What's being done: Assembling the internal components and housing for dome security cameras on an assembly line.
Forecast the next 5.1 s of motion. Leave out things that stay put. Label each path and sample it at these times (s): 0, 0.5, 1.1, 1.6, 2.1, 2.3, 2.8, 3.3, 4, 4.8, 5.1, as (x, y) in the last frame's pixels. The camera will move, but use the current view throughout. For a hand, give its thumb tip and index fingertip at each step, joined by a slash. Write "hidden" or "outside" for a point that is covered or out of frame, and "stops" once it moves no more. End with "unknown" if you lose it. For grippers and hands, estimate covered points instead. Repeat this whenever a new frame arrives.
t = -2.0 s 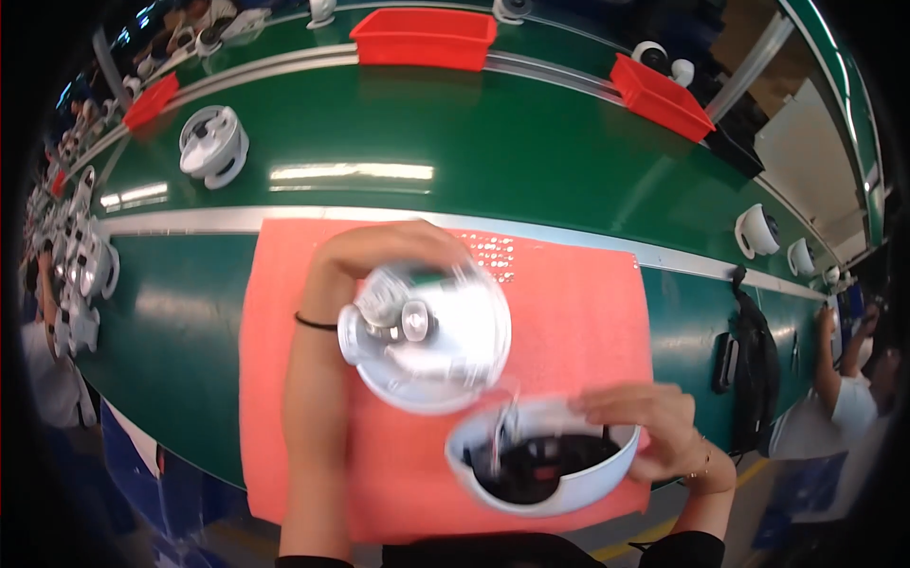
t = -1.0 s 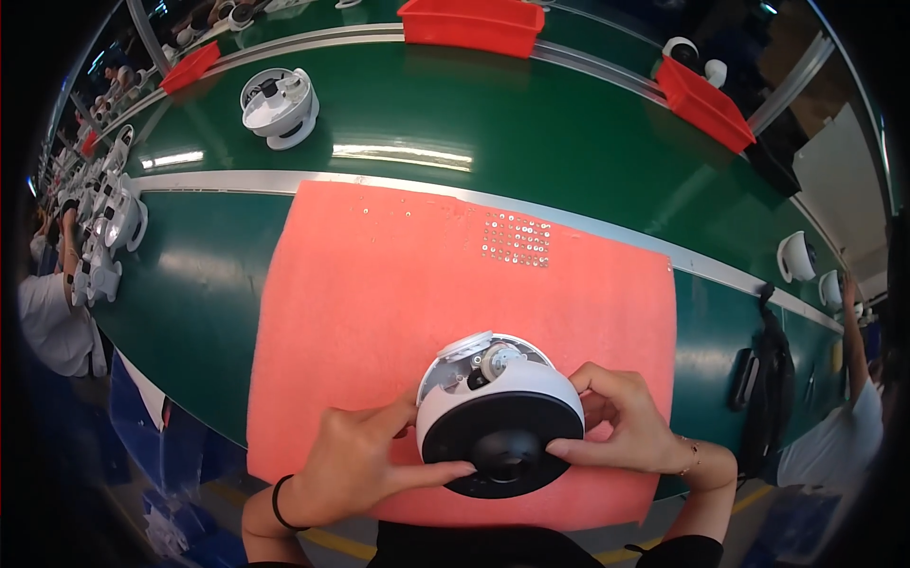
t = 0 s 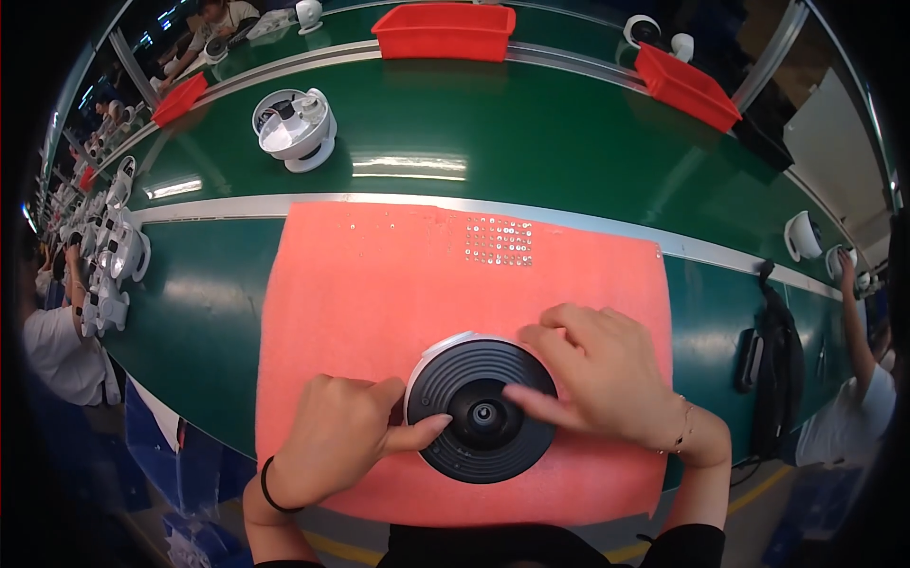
white camera base housing with stand: (441, 352) (439, 354) (440, 353) (451, 261) (435, 90) (445, 80) (521, 168) (709, 198) stops
black-faced dome camera cover: (483, 412) (468, 409) (469, 413) (432, 363) (362, 108) (410, 89) (571, 115) (655, 150) stops
white camera base housing with stand: (297, 132) (297, 132) (297, 132) (297, 132) (367, 123) (384, 122) (413, 120) (413, 109) (458, 332) (510, 409) (503, 396)
black-faced dome camera cover: (274, 108) (274, 108) (274, 108) (274, 108) (274, 108) (274, 108) (274, 108) (487, 44) (593, 436) (582, 439) (565, 425)
left hand: (434, 427)/(380, 422) (434, 433)/(379, 419) (430, 427)/(403, 396) (427, 385)/(391, 243) (305, 125)/(368, 92) (331, 103)/(386, 75) (421, 123)/(431, 130) (361, 112)/(383, 122) (473, 296)/(500, 269) (482, 445)/(429, 348) (458, 441)/(474, 385)
right hand: (520, 393)/(532, 365) (485, 472)/(444, 408) (491, 390)/(492, 330) (436, 357)/(490, 209) (384, 195)/(483, 57) (416, 170)/(498, 56) (568, 129)/(568, 146) (581, 143)/(626, 83) (625, 423)/(629, 402) (626, 455)/(584, 390) (601, 407)/(578, 366)

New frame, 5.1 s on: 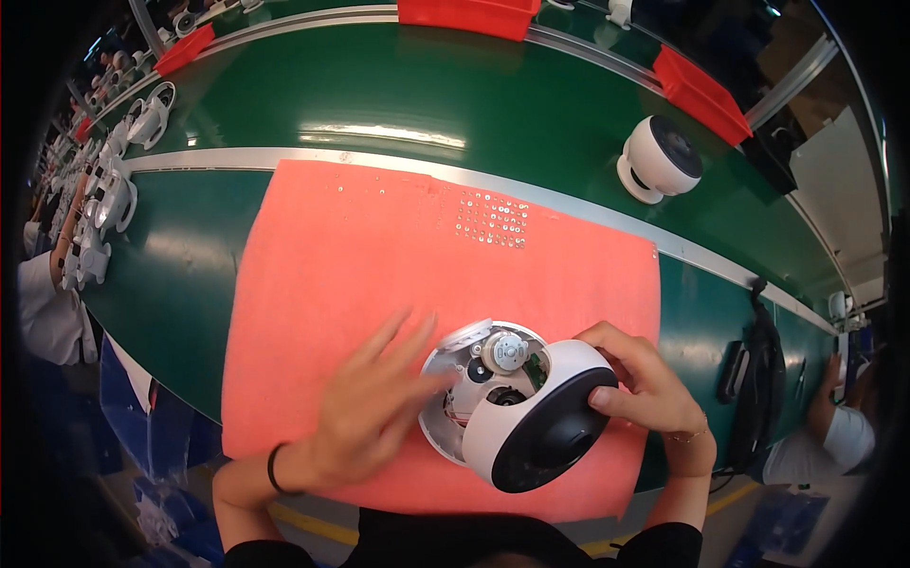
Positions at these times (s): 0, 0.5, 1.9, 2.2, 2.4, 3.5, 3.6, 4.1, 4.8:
white camera base housing with stand: (481, 381) (466, 365) (451, 342) (453, 344) (474, 331) (519, 107) (531, 122) (660, 161) (660, 161)
black-faced dome camera cover: (543, 419) (508, 420) (487, 402) (495, 404) (491, 402) (535, 61) (555, 82) (686, 138) (686, 138)
left hand: (430, 422)/(452, 366) (435, 472)/(421, 418) (437, 427)/(378, 399) (436, 423)/(415, 377) (459, 427)/(448, 324) (450, 47)/(467, 74) (458, 67)/(457, 93) (259, 92)/(262, 108) (473, 205)/(476, 187)
right hand: (583, 404)/(562, 357) (545, 407)/(538, 365) (525, 456)/(491, 405) (516, 391)/(505, 324) (509, 401)/(512, 311) (513, 93)/(527, 98) (533, 101)/(528, 117) (704, 152)/(685, 155) (703, 149)/(692, 147)

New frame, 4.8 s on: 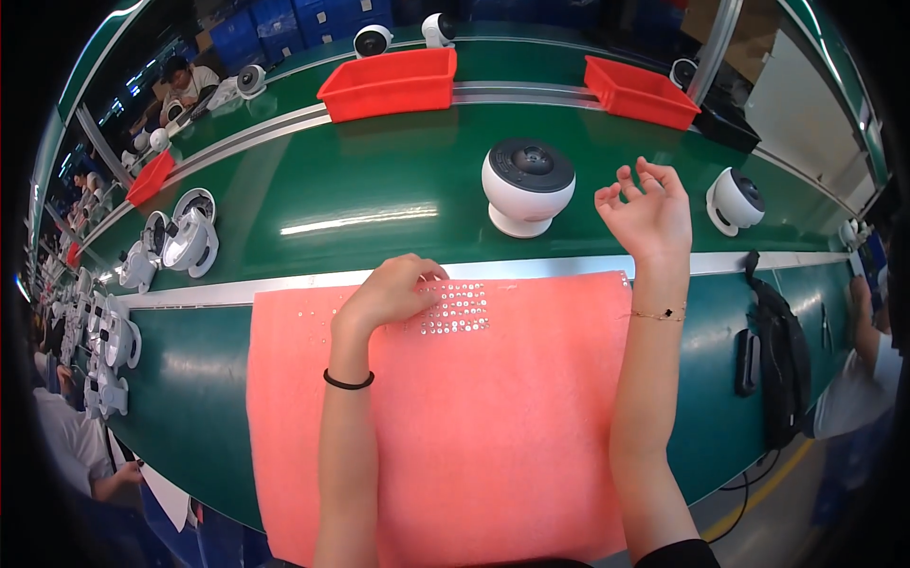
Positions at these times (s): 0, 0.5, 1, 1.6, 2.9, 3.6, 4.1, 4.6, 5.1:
white camera base housing with stand: (189, 243) (189, 243) (189, 243) (189, 243) (232, 232) (302, 216) (360, 445) (323, 473) (349, 480)
black-faced dome camera cover: (196, 207) (196, 207) (196, 207) (196, 207) (196, 207) (374, 169) (285, 562) (234, 501) (214, 494)
left hand: (439, 297)/(438, 277) (444, 288)/(433, 278) (459, 283)/(448, 269) (500, 285)/(492, 273) (238, 235)/(241, 234) (258, 188)/(321, 187) (412, 413)/(422, 411) (282, 433)/(289, 434) outside/(337, 535)
right hand: (644, 164)/(635, 164) (533, 269)/(523, 249) (529, 279)/(524, 267) (527, 283)/(526, 266) (482, 286)/(483, 263) (541, 223)/(513, 222) (490, 560)/(442, 513) (368, 526)/(348, 446) (339, 535)/(321, 450)

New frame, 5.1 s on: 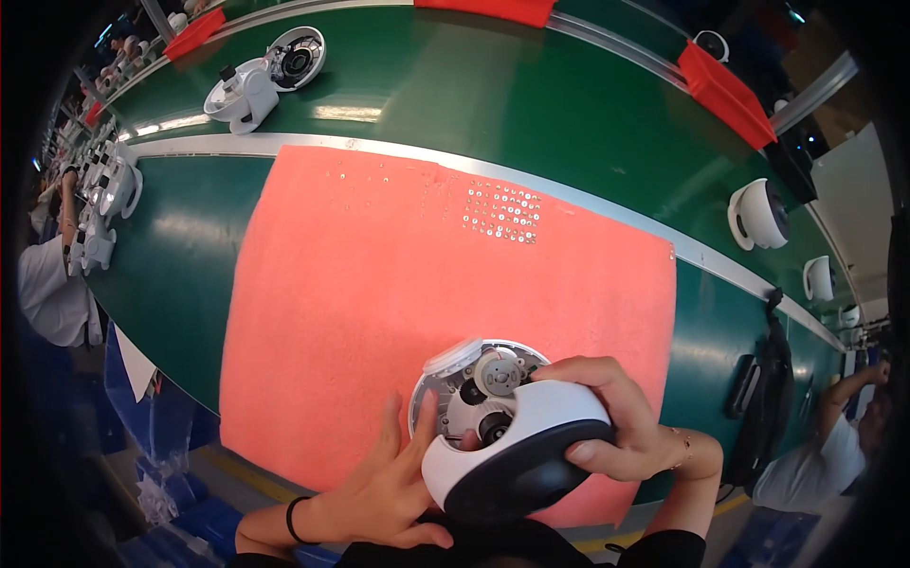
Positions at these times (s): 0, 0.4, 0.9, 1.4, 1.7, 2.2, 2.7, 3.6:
white camera base housing with stand: (476, 390) (437, 380) (400, 348) (377, 342) (360, 339) (346, 332) (288, 256) (387, 94)
black-faced dome camera cover: (519, 454) (486, 443) (459, 417) (431, 412) (418, 408) (413, 404) (381, 342) (428, 54)
left hand: (462, 531)/(467, 455) (430, 490)/(408, 423) (392, 448)/(333, 412) (363, 439)/(315, 399) (345, 437)/(298, 396) (326, 416)/(293, 387) (275, 377)/(262, 234) (309, 51)/(354, 65)
right hand: (564, 457)/(546, 364) (499, 449)/(495, 357) (480, 359)/(514, 359) (406, 456)/(399, 398) (389, 481)/(350, 448) (391, 430)/(390, 331) (293, 366)/(339, 212) (413, 56)/(444, 54)

